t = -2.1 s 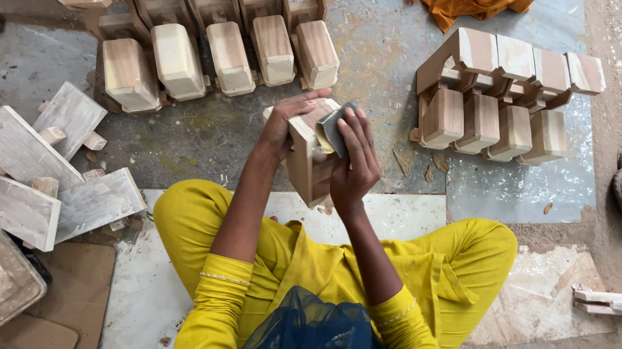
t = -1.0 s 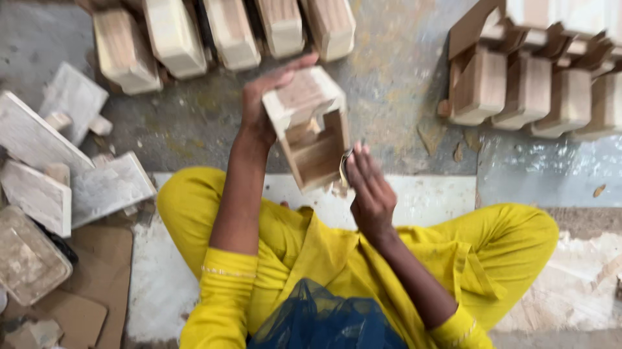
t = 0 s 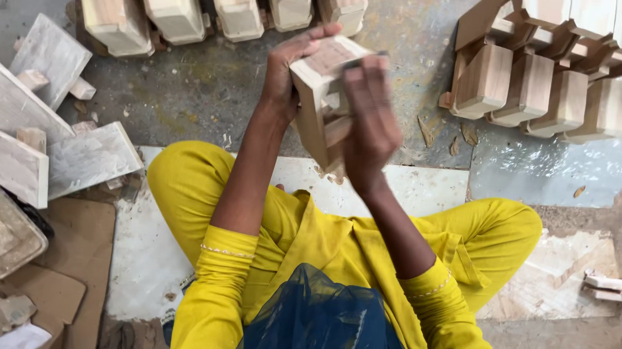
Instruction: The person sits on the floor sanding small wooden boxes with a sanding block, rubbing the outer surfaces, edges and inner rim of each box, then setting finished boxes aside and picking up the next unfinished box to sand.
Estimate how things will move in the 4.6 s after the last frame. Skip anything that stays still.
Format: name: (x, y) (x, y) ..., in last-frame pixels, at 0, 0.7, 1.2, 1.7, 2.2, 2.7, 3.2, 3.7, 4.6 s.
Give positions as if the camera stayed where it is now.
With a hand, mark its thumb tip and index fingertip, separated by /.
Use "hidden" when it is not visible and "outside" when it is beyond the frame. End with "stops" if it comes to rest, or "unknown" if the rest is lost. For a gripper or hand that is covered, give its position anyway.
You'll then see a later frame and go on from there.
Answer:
open wooden box shaped like a toy truck: (323, 97) (347, 87) (331, 88) (318, 96) (311, 92) (325, 86) (341, 101) (363, 100) (369, 103)
dark folded sandpaper: (358, 70) (330, 173) (350, 143) (355, 148) (346, 143) (370, 137) (406, 148) hidden hidden
left hand: (310, 45)/(333, 27) (316, 36)/(334, 35) (271, 26)/(309, 41) (265, 40)/(295, 44) (268, 41)/(289, 41) (257, 44)/(271, 29) (355, 116)/(300, 71) (376, 126)/(326, 72) (379, 126)/(330, 72)
right hand: (351, 106)/(345, 85) (330, 167)/(321, 159) (360, 160)/(351, 146) (364, 163)/(357, 146) (349, 155)/(333, 146) (378, 131)/(372, 122) (403, 154)/(406, 141) (380, 168)/(371, 156) (383, 169)/(375, 158)

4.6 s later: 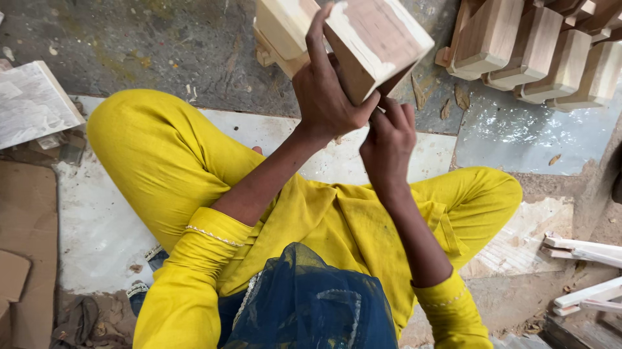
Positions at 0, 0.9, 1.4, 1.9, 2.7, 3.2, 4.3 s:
open wooden box shaped like a toy truck: (362, 50) (359, 48) (355, 52) (338, 45) (325, 42) (329, 45) (327, 51)
dark folded sandpaper: hidden hidden hidden (327, 118) (324, 103) (322, 92) (327, 89)
left hand: (370, 80)/(318, 6) (369, 79)/(317, 2) (358, 73)/(303, 6) (349, 55)/outside (341, 64)/(300, 4) (328, 45)/outside (333, 31)/outside
right hand: (370, 130)/(362, 117) (369, 135)/(361, 121) (365, 132)/(356, 115) (337, 101)/(333, 81) (328, 83)/(324, 73) (334, 93)/(330, 77) (332, 86)/(333, 74)

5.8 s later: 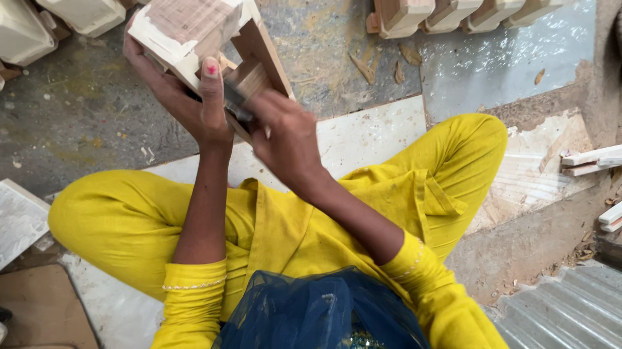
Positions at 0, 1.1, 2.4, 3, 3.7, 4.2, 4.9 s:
open wooden box shaped like a toy truck: (214, 53) (221, 58) (213, 44) (222, 41) (227, 45) (235, 50) (250, 59)
dark folded sandpaper: (236, 97) (251, 88) (241, 97) (255, 100) (260, 106) (279, 110) (272, 132)
left hand: (210, 68)/(132, 31) (212, 67)/(139, 26) (204, 76)/(143, 19) (227, 67)/(156, 11) (231, 72)/(166, 13) (247, 79)/(169, 19) (273, 83)/(194, 26)
right hand: (260, 114)/(252, 96) (264, 103)/(252, 95) (242, 101)/(236, 95) (254, 102)/(251, 93) (263, 104)/(265, 103) (273, 90)/(264, 78) (280, 109)/(266, 93)

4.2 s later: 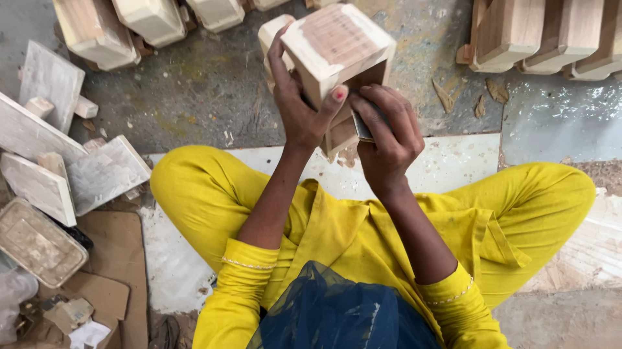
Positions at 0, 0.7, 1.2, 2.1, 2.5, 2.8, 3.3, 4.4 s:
open wooden box shaped like a toy truck: (335, 64) (346, 73) (346, 78) (344, 77) (351, 82) (348, 74) (370, 52) (359, 46)
dark folded sandpaper: (362, 124) (348, 143) (340, 154) (345, 155) (341, 153) (348, 154) (445, 60) (395, 109)
left hand: (341, 91)/(285, 29) (361, 98)/(305, 38) (354, 91)/(294, 32) (358, 103)/(300, 34) (360, 98)/(307, 35) (366, 94)/(307, 29) (407, 57)/(361, 14) (391, 60)/outside
right hand: (359, 105)/(356, 93) (358, 123)/(349, 106) (349, 153)/(340, 140) (348, 158)/(334, 145) (352, 159)/(338, 146) (355, 167)/(339, 151) (411, 92)/(406, 80) (399, 120)/(409, 113)

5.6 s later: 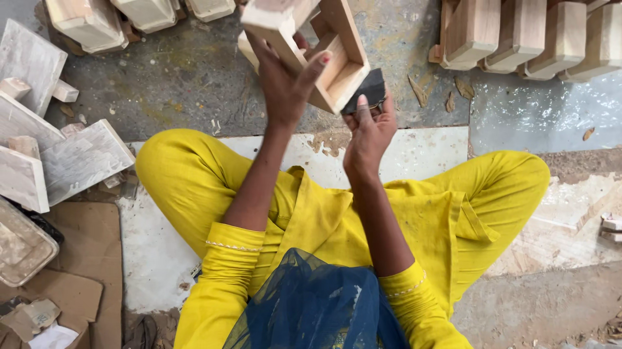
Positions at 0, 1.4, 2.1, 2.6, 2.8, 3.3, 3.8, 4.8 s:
open wooden box shaped like a toy truck: (311, 48) (325, 60) (273, 72) (281, 88) (279, 84) (278, 84) (281, 82) (303, 52)
dark folded sandpaper: (366, 92) (366, 99) (340, 102) (326, 110) (353, 92) (302, 127) (351, 99) (370, 78)
left hand: (317, 56)/(254, 16) (309, 46)/(263, 21) (234, 64)/(243, 70) (227, 91)/(252, 82) (229, 88)/(249, 77) (225, 85)/(240, 80) (227, 81)/(250, 72) (248, 4)/(264, 7)
right hand: (363, 98)/(373, 79) (357, 100)/(355, 86) (337, 110)/(339, 110) (333, 106)/(336, 109) (338, 97)/(336, 99) (312, 117)/(321, 109) (337, 104)/(337, 107) (362, 91)/(367, 66)

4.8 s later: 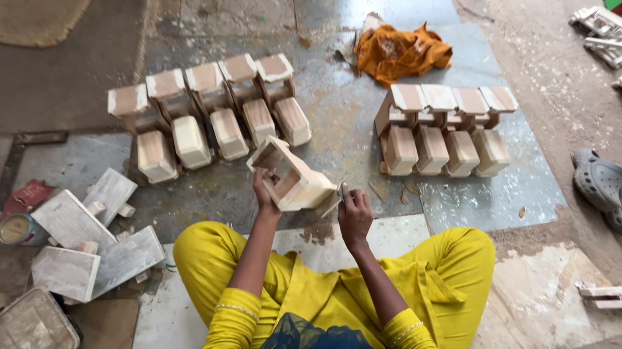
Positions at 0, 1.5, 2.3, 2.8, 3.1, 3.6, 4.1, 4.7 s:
open wooden box shaped like a toy truck: (294, 179) (296, 174) (281, 192) (278, 198) (284, 194) (271, 193) (271, 192) (282, 183)
dark folded sandpaper: (343, 192) (327, 214) (334, 208) (331, 208) (337, 210) (320, 222) (328, 214) (321, 227)
left hand: (256, 155)/(267, 156) (281, 168)/(286, 165) (265, 191)/(270, 185) (257, 198)/(261, 193) (263, 193)/(267, 188) (249, 191)/(253, 186) (251, 185)/(256, 179) (263, 179)/(267, 175)
right hand: (339, 202)/(339, 184) (326, 221)/(320, 209) (341, 210)/(334, 198) (336, 218)/(331, 201) (337, 215)/(332, 199) (327, 211)/(327, 211) (327, 208)/(326, 202) (326, 213)/(328, 200)

